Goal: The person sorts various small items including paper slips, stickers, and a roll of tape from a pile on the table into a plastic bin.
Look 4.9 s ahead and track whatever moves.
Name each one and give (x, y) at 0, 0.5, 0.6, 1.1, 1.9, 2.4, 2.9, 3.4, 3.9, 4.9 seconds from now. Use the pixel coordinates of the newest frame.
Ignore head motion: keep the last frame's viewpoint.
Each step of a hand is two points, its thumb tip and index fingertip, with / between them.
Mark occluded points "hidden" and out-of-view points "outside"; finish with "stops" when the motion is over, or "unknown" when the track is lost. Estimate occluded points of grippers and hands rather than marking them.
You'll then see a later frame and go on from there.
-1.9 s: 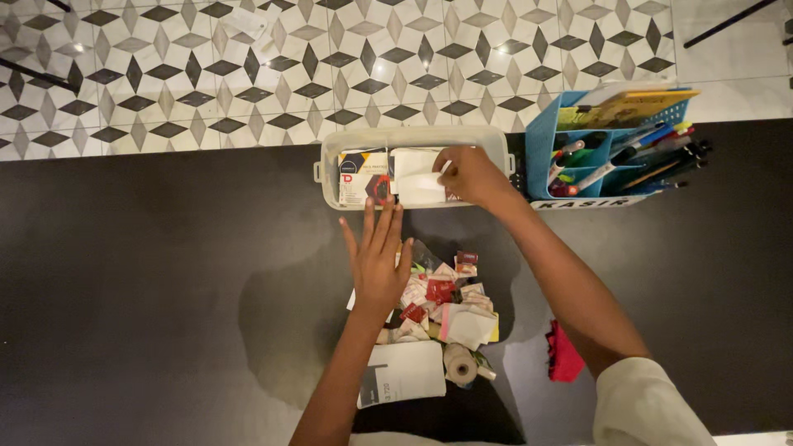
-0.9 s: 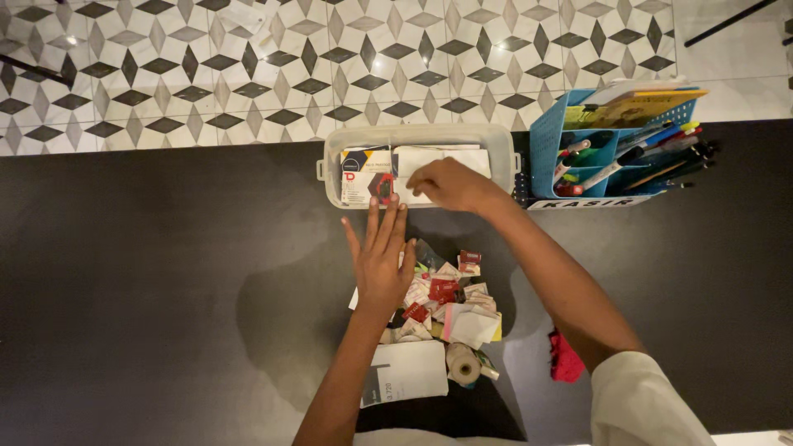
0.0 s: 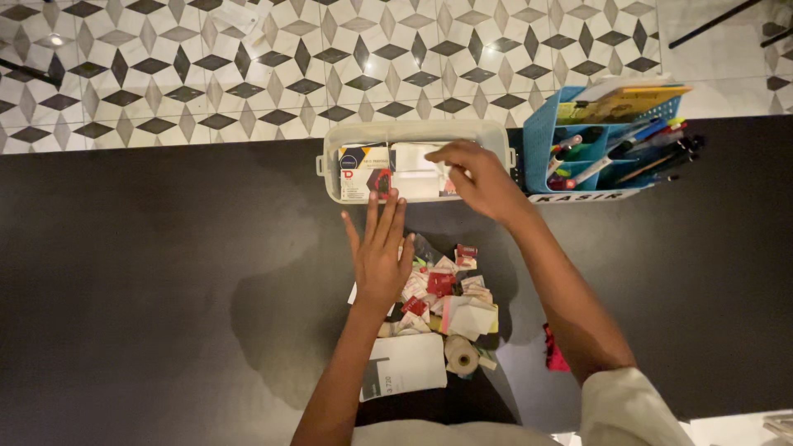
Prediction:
white paper slip: hidden hidden hidden (477, 293) (451, 335) (444, 326) (456, 305) (465, 245) (465, 166) (453, 182)
left hand: (411, 235)/(400, 199) (445, 300)/(437, 269) (446, 319)/(442, 292) (442, 350)/(442, 322) (432, 326)/(454, 302) (434, 338)/(445, 324) (442, 319)/(452, 316) (442, 250)/(450, 239) (434, 196)/(431, 176) (436, 216)/(440, 188)
right hand: (456, 173)/(430, 158) (505, 300)/(504, 284) (498, 310)/(506, 290) (479, 307)/(500, 289) (462, 370)/(459, 360) (460, 350)/(462, 336) (493, 315)/(488, 299) (493, 244)/(487, 227) (485, 154)/(473, 147) (467, 162)/(466, 162)

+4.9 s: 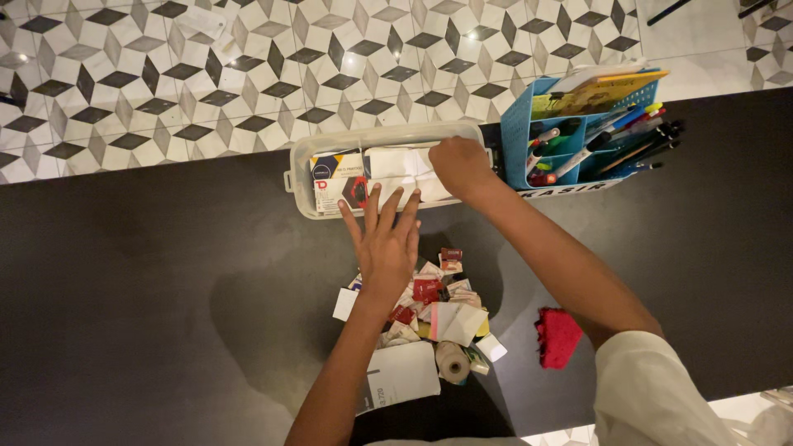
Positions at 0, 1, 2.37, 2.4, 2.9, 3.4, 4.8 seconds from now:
left hand: (416, 223)/(417, 194) (411, 228)/(414, 195) (417, 348)/(408, 316) (419, 353)/(410, 322) (424, 350)/(418, 312) (425, 347)/(419, 310) (418, 338)/(430, 322)
right hand: (448, 164)/(447, 164) (443, 167)/(442, 169) (484, 307)/(484, 291) (482, 315)/(483, 299) (468, 323)/(486, 296) (472, 307)/(484, 290) (440, 363)/(453, 339)

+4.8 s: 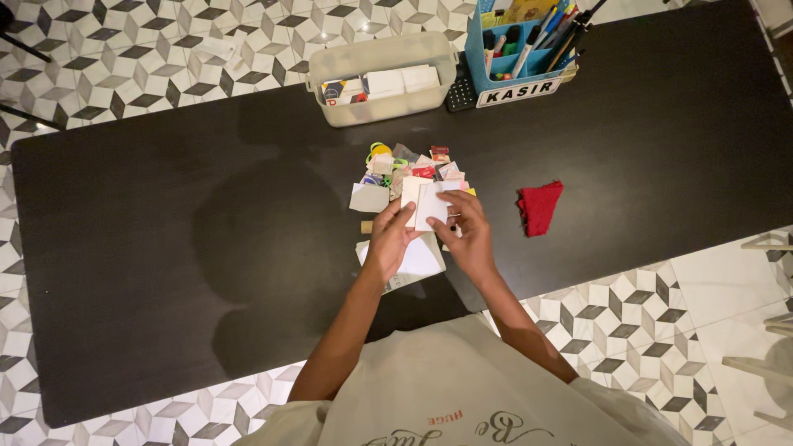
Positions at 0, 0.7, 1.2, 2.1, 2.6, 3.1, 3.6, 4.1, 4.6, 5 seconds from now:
white paper slip: (437, 204) (440, 217) (411, 143) (341, 106) (332, 94) stops
cream paper slip: (411, 199) (402, 218) (349, 181) (331, 162) (337, 160) (354, 126) (365, 68) (338, 109) (338, 110) (336, 102)
left hand: (410, 205)/(419, 195) (412, 224)/(412, 213) (361, 191)/(360, 180) (337, 176)/(346, 170) (344, 174)/(352, 167) (353, 146)/(352, 139) (321, 113)/(295, 87) (330, 119)/(302, 86) stops
right hand: (431, 221)/(440, 196) (440, 218)/(451, 191) (423, 138)/(424, 136) (357, 102)/(349, 100) (352, 74)/(343, 67) (384, 133)/(382, 125) (393, 68)/(394, 67) (361, 112)/(359, 108) (358, 108)/(352, 107) (351, 111)/(333, 103)

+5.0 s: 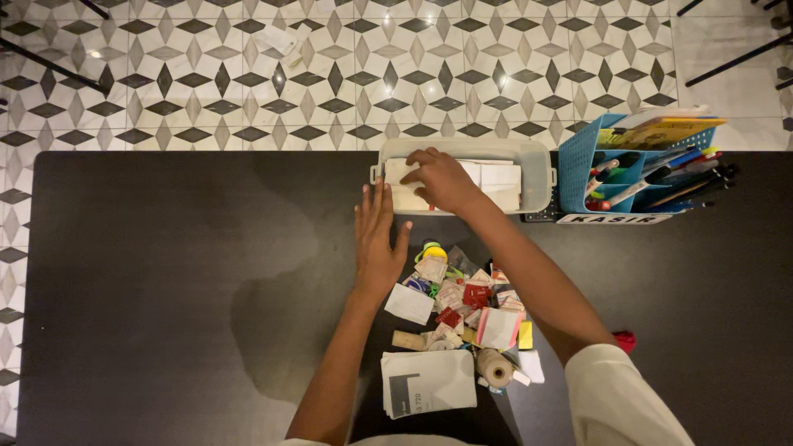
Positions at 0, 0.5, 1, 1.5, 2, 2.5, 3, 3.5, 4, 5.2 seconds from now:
white paper slip: (499, 328) (499, 328) (499, 328) (499, 328) (499, 328) (499, 328) (511, 323) (534, 324) (543, 315) (479, 349)
left hand: (408, 222)/(386, 184) (409, 224)/(387, 185) (394, 214)/(371, 183) (400, 217)/(368, 185) (399, 336)/(368, 302) (419, 344)/(394, 307) (419, 352)/(390, 309) (417, 342)/(388, 304) (455, 344)/(437, 306) (464, 332)/(467, 328)
right hand: (420, 195)/(404, 184) (431, 183)/(425, 173) (535, 204)/(550, 175) (534, 205)/(547, 178) (534, 340)/(555, 313) (500, 355)/(521, 330) (497, 316)/(522, 299) (534, 312)/(538, 308) (546, 306)/(547, 299) (494, 345)/(503, 325)

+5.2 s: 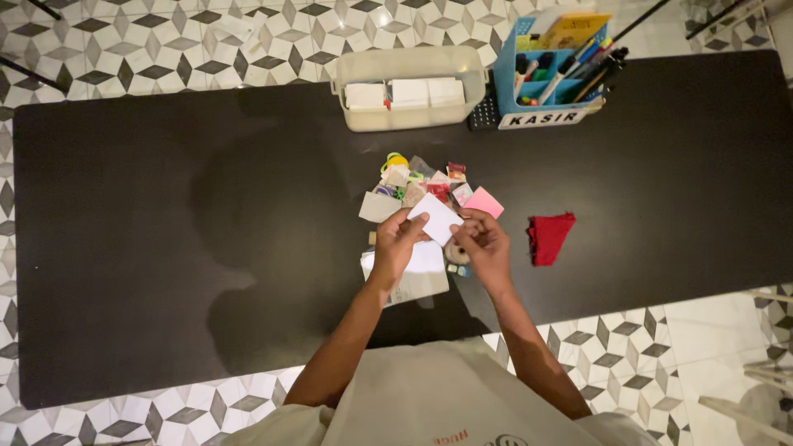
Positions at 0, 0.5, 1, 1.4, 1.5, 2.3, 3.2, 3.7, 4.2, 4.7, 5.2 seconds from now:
white paper slip: (435, 219) (418, 147) (374, 98) (358, 101) (368, 87) stops
yellow and pink sticky notes: (483, 203) (483, 203) (483, 203) (483, 203) (483, 203) (483, 203) (494, 198) (483, 200) (455, 226) (440, 234) (432, 238)
left hand: (425, 217)/(429, 218) (390, 171)/(390, 165) (372, 160)/(350, 121) (374, 164)/(351, 122) (374, 164)/(351, 122) (372, 168)/(353, 125) (457, 227)/(458, 196) (455, 209)/(465, 202) (439, 228)/(447, 214) (431, 225)/(438, 218) (418, 228)/(426, 223)
right hand: (455, 231)/(461, 213) (446, 145)/(445, 140) (389, 92)/(392, 90) (386, 91)/(385, 85) (392, 87)/(389, 79) (371, 106)/(368, 119) (490, 213)/(507, 197) (488, 226)/(491, 214) (469, 228)/(481, 202) (442, 243)/(451, 201) (429, 260)/(437, 206)

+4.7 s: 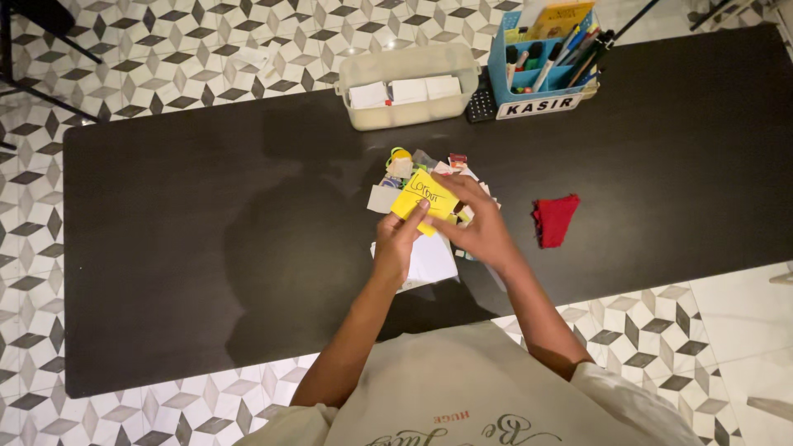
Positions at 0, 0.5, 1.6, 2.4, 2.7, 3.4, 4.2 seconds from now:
yellow and pink sticky notes: (425, 202) (420, 208) (428, 202) (432, 185) (421, 157) (369, 103) (362, 114)
left hand: (423, 205)/(431, 201) (412, 212)/(421, 207) (419, 217)/(413, 198) (411, 197)/(412, 186) (401, 167)/(400, 157) (350, 117)/(327, 93) (346, 118)/(332, 96)
right hand: (433, 218)/(437, 177) (423, 237)/(424, 183) (437, 212)/(443, 174) (450, 171)/(446, 164) (444, 145)/(438, 133) (385, 90)/(381, 88) (378, 106)/(378, 99)

